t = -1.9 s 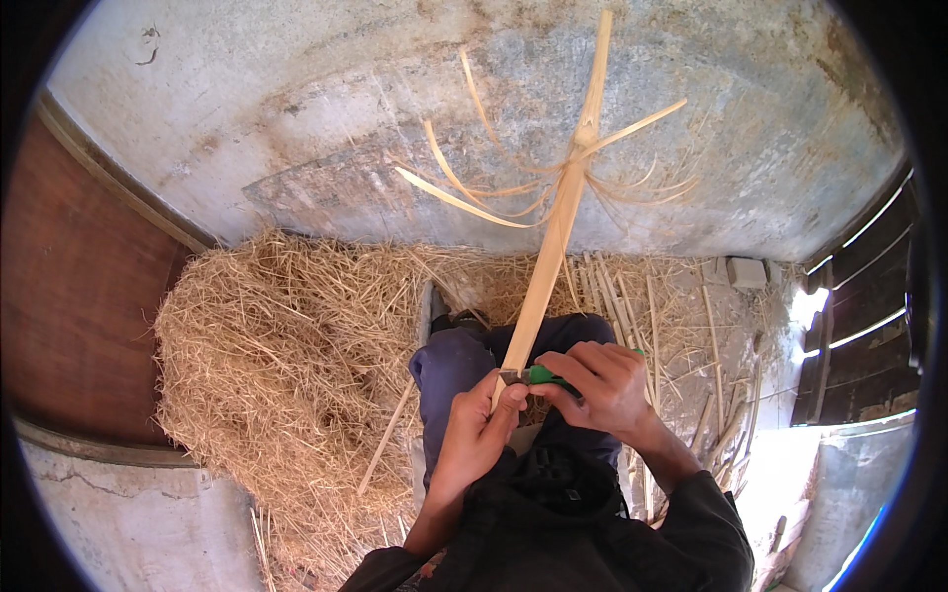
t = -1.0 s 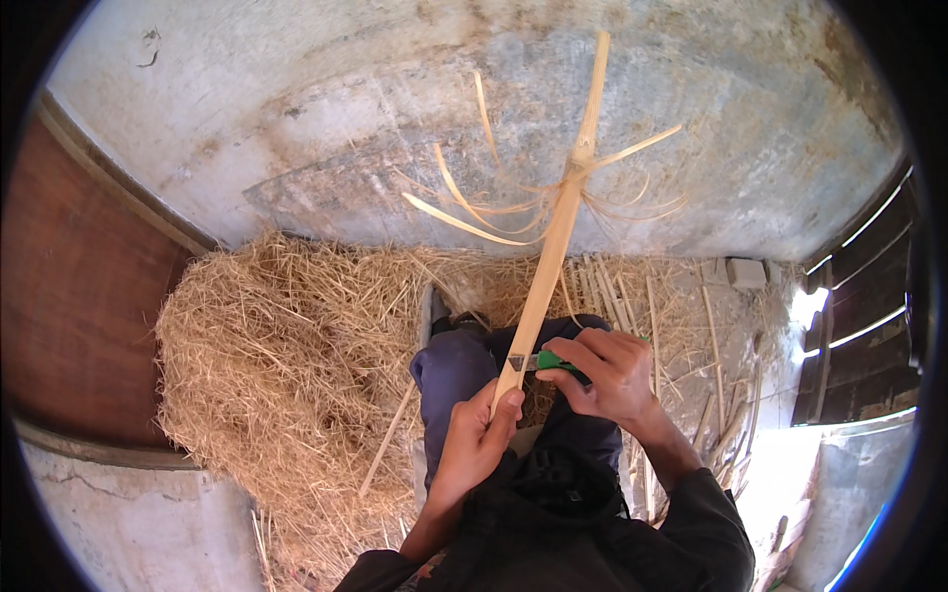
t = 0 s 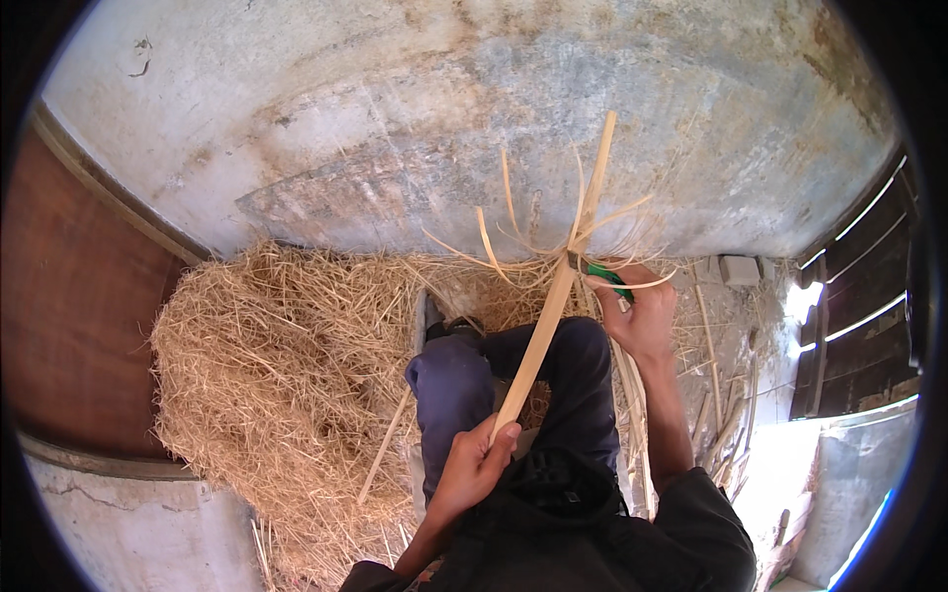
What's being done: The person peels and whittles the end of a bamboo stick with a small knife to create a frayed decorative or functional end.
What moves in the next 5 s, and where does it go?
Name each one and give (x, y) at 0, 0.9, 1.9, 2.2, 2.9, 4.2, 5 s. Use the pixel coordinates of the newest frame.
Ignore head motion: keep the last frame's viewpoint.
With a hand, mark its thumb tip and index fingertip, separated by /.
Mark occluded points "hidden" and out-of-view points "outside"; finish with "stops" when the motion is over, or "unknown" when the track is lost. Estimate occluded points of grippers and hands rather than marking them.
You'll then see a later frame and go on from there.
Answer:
long bamboo strip: (560, 287) (549, 263) (563, 256) (566, 244) (559, 237) (559, 270) (556, 244)
green utility knife: (601, 274) (593, 346) (575, 337) (550, 369) (540, 366) (588, 298) (534, 373)
left hand: (513, 426)/(516, 439) (503, 400)/(505, 430) (520, 397)/(518, 406) (518, 392)/(515, 399) (512, 388)/(506, 400) (506, 407)/(501, 423) (510, 385)/(507, 390)
right hand: (596, 281)/(596, 267) (557, 358)/(561, 336) (550, 350)/(551, 324) (535, 385)/(544, 355) (530, 381)/(537, 352) (579, 306)/(575, 304) (526, 387)/(533, 361)

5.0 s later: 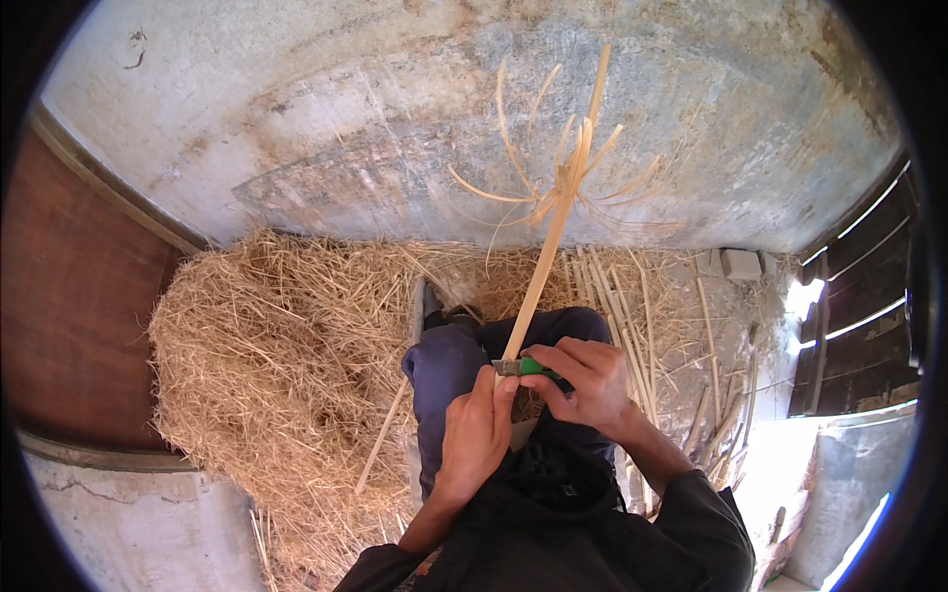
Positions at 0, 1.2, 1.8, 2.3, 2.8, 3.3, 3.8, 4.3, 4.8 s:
long bamboo strip: (555, 234) (584, 258) (557, 232) (560, 229) (557, 231) (553, 228) (546, 229) stops
green utility knife: (532, 366) (602, 320) (574, 329) (536, 367) (536, 357) (534, 352) (530, 348) stops
left hand: (508, 377)/(504, 382) (504, 379)/(518, 422) (506, 369)/(530, 371) (519, 377)/(522, 368) (511, 372)/(510, 355) (506, 370)/(503, 353) stops
right hand: (523, 379)/(531, 353) (565, 323)/(557, 313) (559, 345)/(565, 325) (528, 381)/(536, 355) (528, 371)/(539, 347) (528, 366)/(538, 342) (523, 362)/(533, 340) stops

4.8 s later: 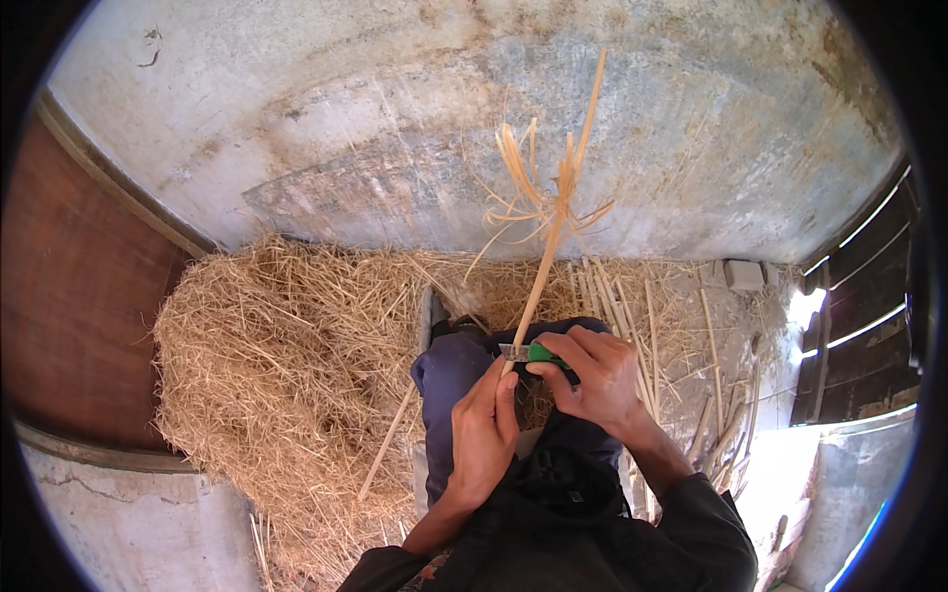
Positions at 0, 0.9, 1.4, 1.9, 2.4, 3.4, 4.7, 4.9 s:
long bamboo strip: (554, 237) (561, 284) (555, 287) (558, 290) (551, 285) (566, 318) (600, 261) (601, 260)
green utility knife: (541, 352) (600, 274) (602, 272) (589, 274) (597, 311) (620, 264) (607, 342) (605, 341)
left hand: (511, 377)/(507, 357) (510, 404)/(515, 385) (505, 410)/(513, 392) (497, 404)/(519, 400) (496, 393)/(516, 395) (503, 409)/(518, 409) (532, 394)/(538, 419) (543, 398)/(537, 402)
right hand: (533, 364)/(544, 343) (596, 284)/(602, 268) (586, 277)/(591, 270) (590, 267)/(583, 294) (582, 326)/(586, 300) (584, 262)/(587, 263) (559, 353)/(553, 330) (556, 353)/(553, 330)

